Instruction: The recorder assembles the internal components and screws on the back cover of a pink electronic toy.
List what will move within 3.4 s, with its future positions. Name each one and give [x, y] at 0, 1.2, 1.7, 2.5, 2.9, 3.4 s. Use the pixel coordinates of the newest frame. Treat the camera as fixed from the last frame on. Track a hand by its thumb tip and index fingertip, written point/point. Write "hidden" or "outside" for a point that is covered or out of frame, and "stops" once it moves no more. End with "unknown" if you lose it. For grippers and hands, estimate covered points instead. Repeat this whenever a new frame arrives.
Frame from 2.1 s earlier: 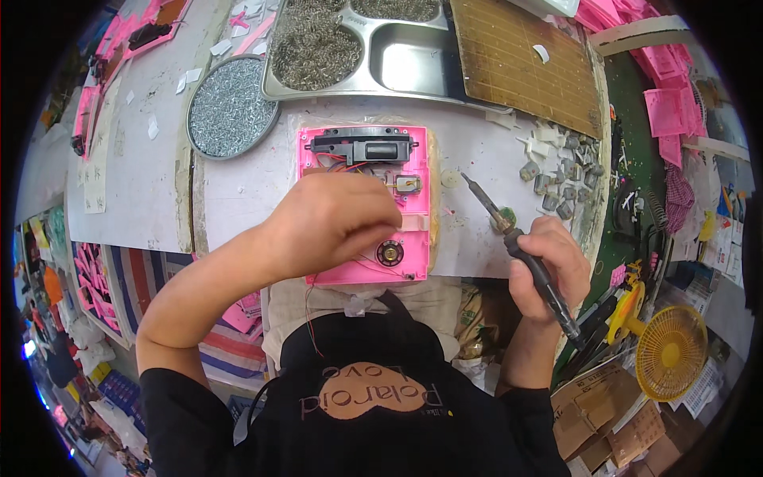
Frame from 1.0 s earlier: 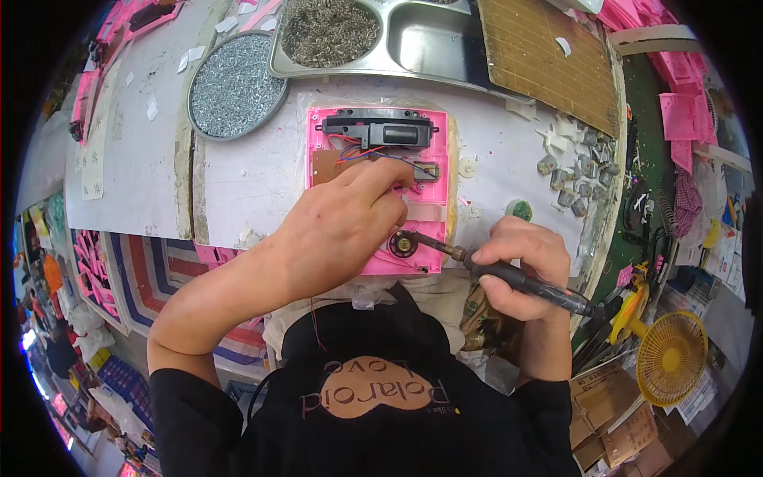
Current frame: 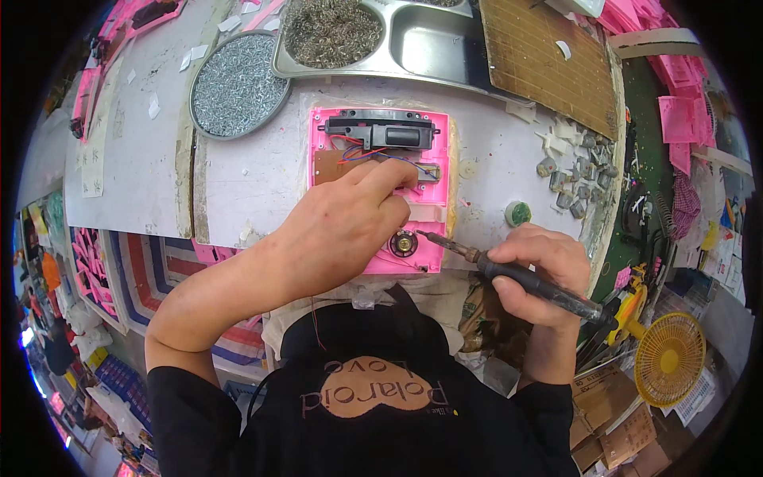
soldering iron: [519, 275] [526, 262] [516, 267] [492, 308] [539, 299] [618, 300]
left hand: [386, 229]/[393, 214] [387, 229]/[394, 215] [388, 228]/[393, 219] [389, 227]/[394, 219] [389, 230]/[396, 219] [350, 238]/[379, 219]
right hand: [490, 280]/[493, 253] [502, 259]/[502, 235] [490, 265]/[491, 239] [462, 293]/[470, 272] [512, 296]/[529, 268] [613, 286]/[623, 272]

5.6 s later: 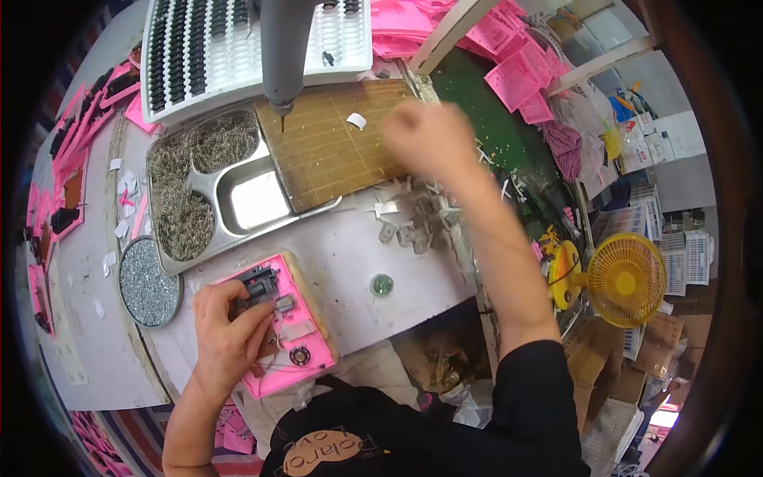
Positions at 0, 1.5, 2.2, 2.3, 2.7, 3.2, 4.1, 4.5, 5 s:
pink back cover: hidden [263, 289] [269, 325] [272, 322] [266, 326] stops
left hand: [263, 319]/[265, 303] [244, 335]/[199, 284] [259, 367]/[224, 334] [258, 368]/[231, 333] [158, 297]/[155, 296] [155, 291]/[154, 296] [224, 313]/[210, 312] [152, 296]/[146, 294] [157, 291]/[155, 293]
right hand: [388, 136]/[390, 138] [336, 320]/[340, 275] [321, 357]/[297, 316] [325, 354]/[298, 314] [290, 325]/[288, 310] [157, 259]/[160, 252] [279, 258]/[279, 252] [164, 269]/[164, 265] [149, 249]/[153, 245]

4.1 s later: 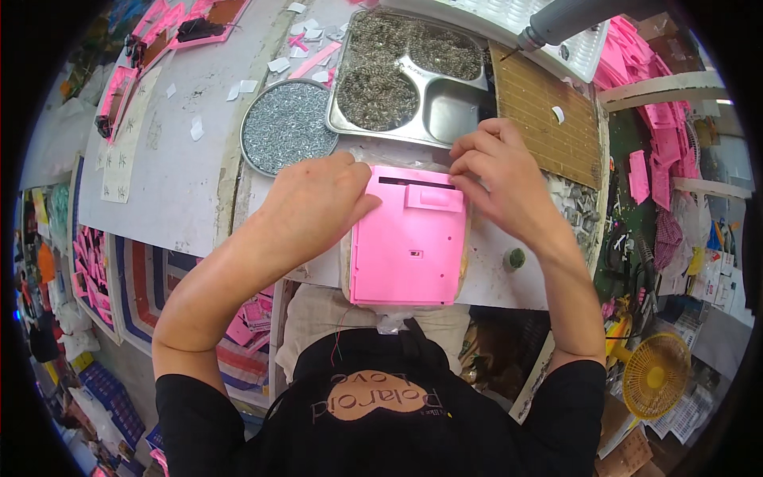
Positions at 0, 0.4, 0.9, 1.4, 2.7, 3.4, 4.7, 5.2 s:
gray electric screwdriver: [575, 16] [575, 16] [575, 16] [575, 16] [575, 16] [575, 16] [653, 249] [620, 305]
left hand: [368, 201]/[352, 192] [276, 144]/[269, 139] [290, 142]/[285, 143] [412, 264]/[415, 258] [418, 298]/[431, 290] [378, 279]/[379, 272] [427, 288]/[431, 278] [424, 283]/[433, 273]
right hand: [458, 181]/[461, 177] [309, 124]/[310, 122] [307, 96]/[312, 96] [459, 244]/[466, 236] [457, 258]/[456, 243] [450, 244]/[447, 229] [621, 302]/[597, 211] [554, 354]/[554, 283]

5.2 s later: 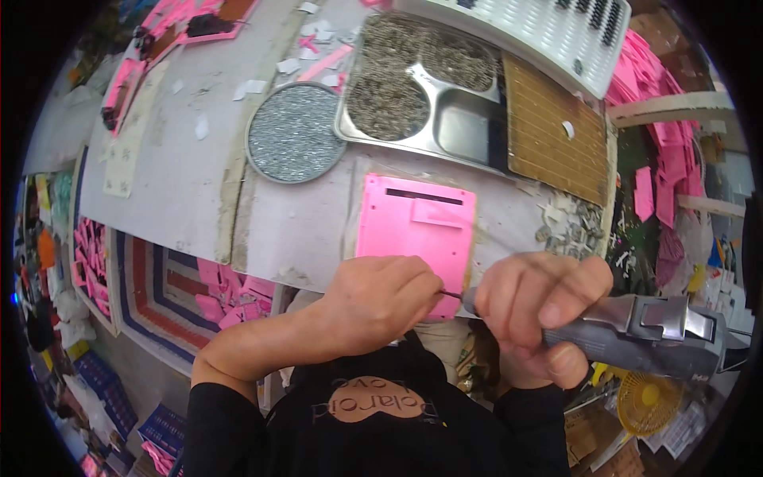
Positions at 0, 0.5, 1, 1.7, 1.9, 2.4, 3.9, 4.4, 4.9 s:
gray electric screwdriver: [620, 334] [615, 341] [563, 402] [604, 359] [580, 343] [601, 221] [612, 341] [595, 370] [577, 340]
left hand: [426, 296]/[436, 287] [283, 123]/[280, 119] [398, 292]/[398, 285] [404, 295]/[402, 285] [407, 295]/[404, 284] [404, 298]/[407, 284] [405, 297]/[410, 289] [405, 296]/[407, 288] [379, 278]/[374, 267]
right hand: [552, 380]/[558, 312] [555, 367]/[561, 310] [470, 379]/[491, 364] [478, 340]/[502, 329] [470, 306]/[493, 287] [490, 197]/[508, 193] [520, 392]/[511, 341] [534, 427]/[518, 367] [487, 406]/[466, 326]

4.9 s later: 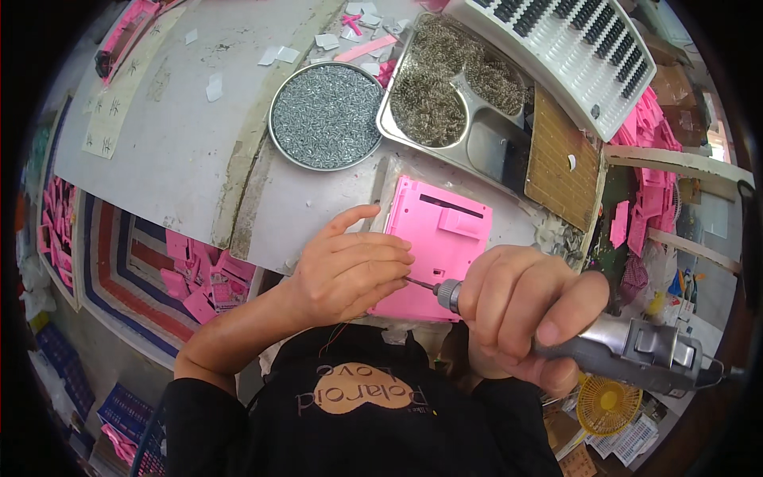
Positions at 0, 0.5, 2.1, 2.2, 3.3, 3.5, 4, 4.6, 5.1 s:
pink toy body with electronics: [432, 253] [432, 253] [432, 253] [432, 253] [432, 253] [432, 253] [432, 253] [420, 254] [304, 127]
pink back cover: [434, 249] [434, 249] [434, 249] [434, 249] [434, 249] [434, 249] [434, 249] [420, 251] [304, 127]
gray electric screwdriver: [608, 346] [600, 215] [562, 359] [548, 358] [524, 401] [488, 406] [618, 359] [596, 356] [630, 360]
left hand: [398, 279]/[400, 270] [315, 135]/[310, 122] [369, 269]/[363, 264] [351, 252]/[341, 251] [372, 308]/[393, 280] [372, 300]/[399, 271] [398, 290]/[435, 272] [412, 280]/[441, 263] [195, 194]/[167, 170]
right hand: [556, 393]/[547, 337] [545, 204]/[536, 159] [469, 380]/[475, 307] [457, 369]/[463, 301] [432, 404]/[441, 362] [383, 393]/[396, 364] [575, 344]/[584, 310] [545, 325]/[547, 308] [634, 366]/[639, 337]

